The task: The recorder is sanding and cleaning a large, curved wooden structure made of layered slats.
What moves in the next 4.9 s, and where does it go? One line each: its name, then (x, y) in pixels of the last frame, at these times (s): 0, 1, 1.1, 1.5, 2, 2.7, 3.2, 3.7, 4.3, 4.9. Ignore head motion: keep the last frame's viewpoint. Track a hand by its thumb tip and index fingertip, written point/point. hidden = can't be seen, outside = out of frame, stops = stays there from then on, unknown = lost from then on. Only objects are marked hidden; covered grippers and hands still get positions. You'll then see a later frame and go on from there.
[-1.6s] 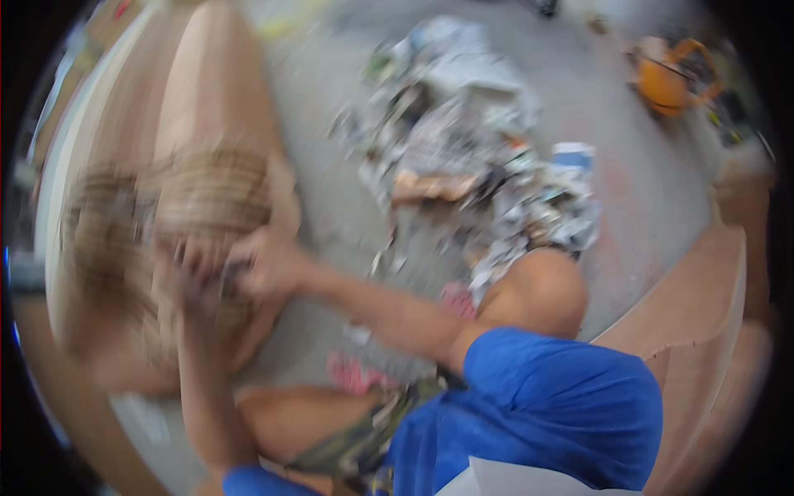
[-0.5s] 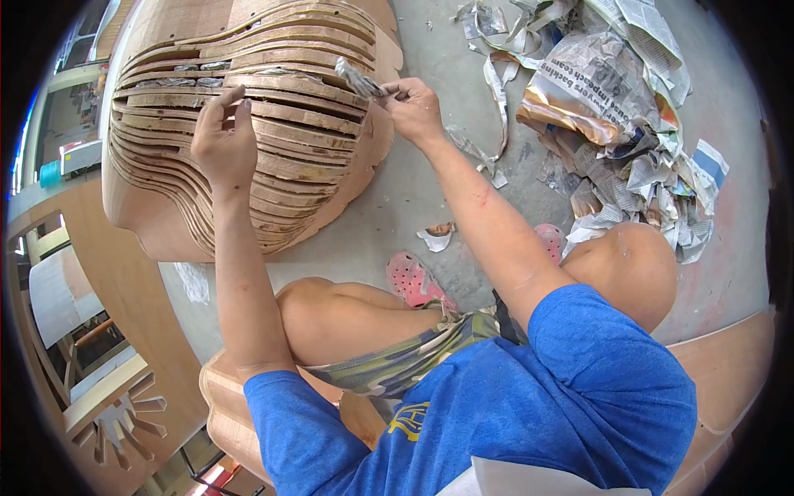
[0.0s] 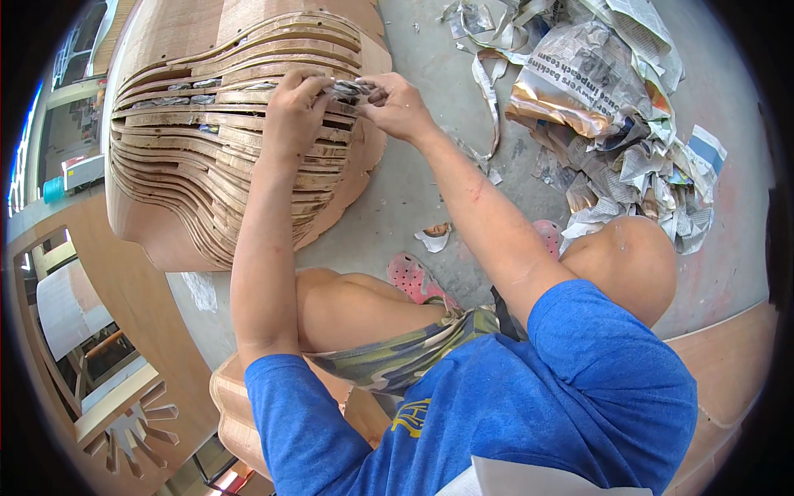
twisted newspaper wad: (350, 91) (337, 111) (337, 114) (355, 101) (346, 100) (323, 88) (320, 95) (331, 93) (340, 59) (323, 73)
left hand: (329, 96)/(333, 78) (328, 107)/(328, 94) (329, 108)/(331, 95) (336, 100)/(334, 100) (330, 95)/(335, 82) (308, 98)/(312, 79) (305, 93)/(308, 85) (307, 93)/(313, 85) (330, 82)/(324, 47) (301, 68)/(306, 73)
right hand: (362, 102)/(359, 87) (351, 109)/(347, 106) (349, 112)/(343, 105) (352, 108)/(353, 93) (365, 99)/(363, 100) (340, 91)/(337, 88) (341, 100)/(329, 96) (354, 99)/(348, 95) (366, 47)/(369, 33) (339, 89)/(327, 69)

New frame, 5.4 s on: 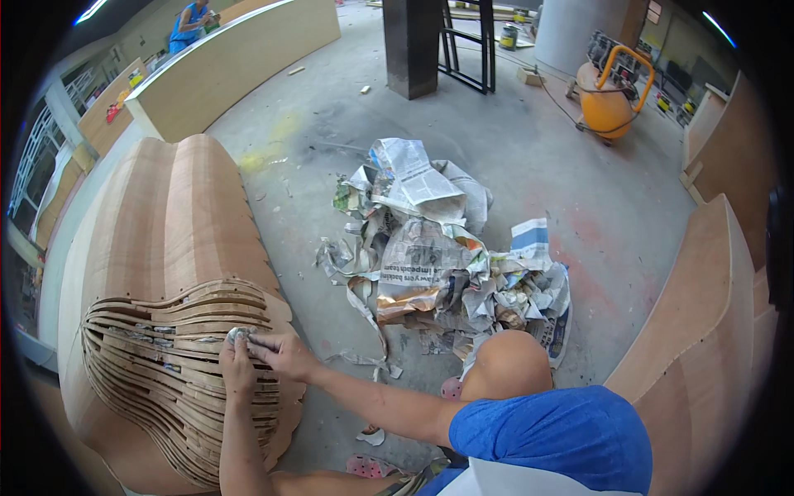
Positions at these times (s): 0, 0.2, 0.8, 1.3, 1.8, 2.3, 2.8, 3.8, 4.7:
twisted newspaper wad: (241, 337) (244, 327) (271, 336) (237, 352) (228, 354) (224, 376) (236, 366) (232, 356) (268, 341)
left hand: (243, 334)/(252, 331) (245, 329)/(250, 315) (267, 348)/(269, 348) (235, 346)/(247, 342) (219, 352)/(227, 340) (214, 359)/(220, 374) (230, 354)/(226, 352) (225, 348)/(228, 371) (230, 366)/(223, 365)
right hand: (256, 348)/(249, 333) (254, 334)/(245, 323) (282, 331)/(274, 326) (252, 361)/(243, 347) (238, 365)/(230, 360) (239, 381)/(236, 380) (245, 376)/(240, 368) (250, 370)/(237, 367) (277, 343)/(269, 337)

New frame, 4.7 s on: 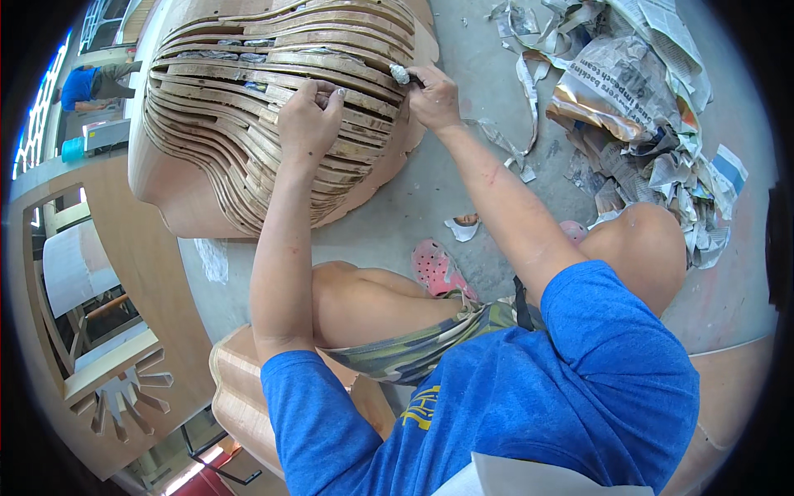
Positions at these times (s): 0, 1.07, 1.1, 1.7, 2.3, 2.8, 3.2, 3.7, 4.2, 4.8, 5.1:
twisted newspaper wad: (402, 74) (407, 78) (403, 77) (394, 77) (397, 82) (393, 84) (397, 83) (395, 84) (390, 88) (404, 79) hidden
left hand: (340, 91)/(330, 89) (349, 87)/(341, 93) (347, 88)/(339, 95) (354, 84)/(347, 76) (393, 79)/(385, 72) (389, 77)/(379, 80) (389, 78)/(379, 82) (390, 76)/(381, 78) (387, 78)/(378, 80) (392, 72)/(382, 73) (398, 72)/(390, 71)
right hand: (412, 81)/(405, 71) (414, 74)/(406, 67) (412, 75)/(404, 68) (406, 71)/(405, 71) (403, 81)/(402, 80) (398, 85)/(401, 87) (399, 85)/(402, 87) (398, 89)/(399, 90) (400, 94)/(399, 94) (415, 94)/(415, 76) (530, 88)/(536, 78)

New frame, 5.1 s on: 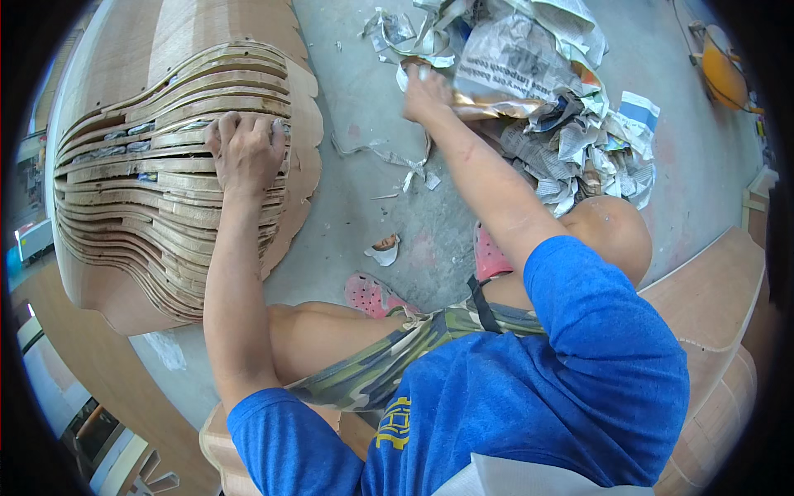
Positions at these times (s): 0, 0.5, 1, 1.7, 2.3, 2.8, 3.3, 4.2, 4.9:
long torn newspaper strip: (407, 79) (399, 102) (338, 136) (292, 192) (155, 277) outside outside outside hidden
bunch of crumpled newspaper sheets: (521, 60) (521, 60) (521, 60) (456, 44) (558, 39) (557, 1) (566, 11) (570, 67) (617, 54)
left hand: (275, 124)/(268, 124) (316, 135)/(308, 132) (294, 115)/(328, 140) (284, 175)/(295, 209) (174, 273)/(186, 262) outside (498, 24)/(476, 52) (250, 61)/(269, 114) (238, 149)/(255, 149)
right hand: (414, 95)/(418, 82) (408, 126)/(408, 116) (317, 251)/(292, 253) (472, 46)/(470, 32) (599, 51)/(598, 49) outside (604, 7)/(599, 4) (609, 43)/(607, 44) (248, 68)/(226, 57)

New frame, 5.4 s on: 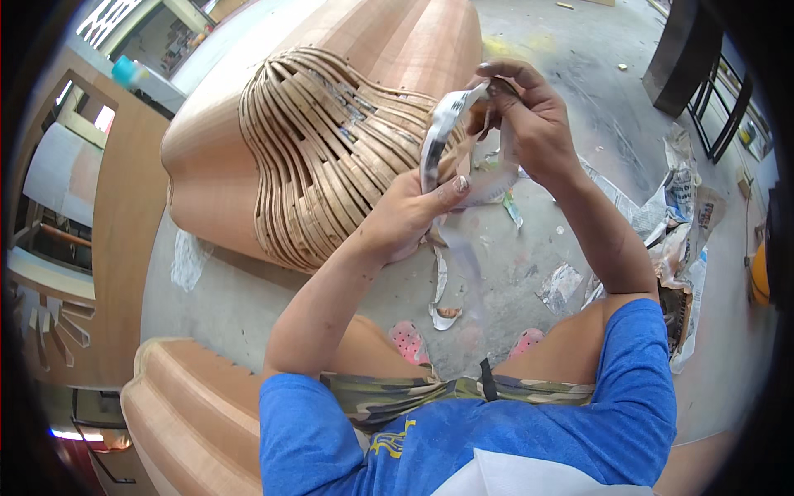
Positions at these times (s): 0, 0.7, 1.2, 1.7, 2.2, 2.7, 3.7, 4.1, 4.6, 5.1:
long torn newspaper strip: (444, 122) (444, 162) (404, 168) (424, 135) (412, 132) (434, 143) (458, 168) (452, 167) (443, 178) (458, 160)
left hand: (470, 182)/(469, 187) (475, 199)/(471, 189) (348, 81)/(357, 101) (443, 119)/(423, 115) (433, 115)/(417, 115) (449, 149)/(438, 135) (458, 148)/(468, 175) (451, 180)/(447, 180) (453, 156)/(459, 183) (437, 126)/(469, 155)
right hand: (489, 87)/(478, 71) (474, 159)/(460, 147) (431, 187)/(431, 194) (440, 171)/(424, 167) (437, 165)/(429, 162) (466, 163)/(438, 142) (471, 149)/(463, 140) (474, 152)/(464, 140) (470, 166)/(460, 152) (467, 158)/(457, 139)

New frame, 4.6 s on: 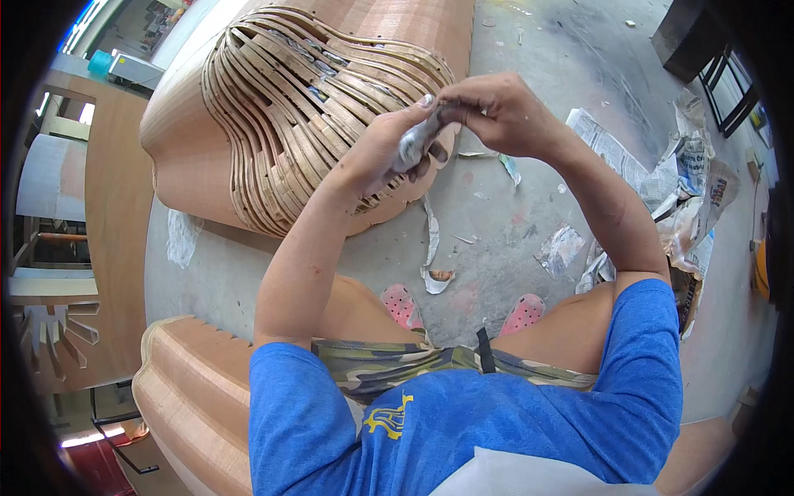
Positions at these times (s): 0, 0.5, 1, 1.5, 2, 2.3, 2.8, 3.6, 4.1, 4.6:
long torn newspaper strip: (419, 136) (437, 113) (376, 72) (403, 109) (420, 93) (421, 80) (439, 96) (436, 108) (430, 134) (418, 150)
left hand: (430, 110)/(439, 141) (411, 75)/(452, 107) (404, 39)/(416, 53) (391, 11)/(436, 57) (396, 50)/(404, 74) (392, 53)/(404, 75) (423, 61)/(431, 92) (426, 76)/(410, 86) (424, 108)/(417, 119) (417, 130)/(409, 137)
right hand: (451, 121)/(439, 105) (447, 111)/(434, 89) (433, 86)/(425, 74) (426, 74)/(414, 49) (442, 77)/(449, 83) (438, 109)/(415, 80) (448, 104)/(432, 87) (449, 116)/(427, 102) (430, 147)/(425, 129) (416, 148)/(417, 158)

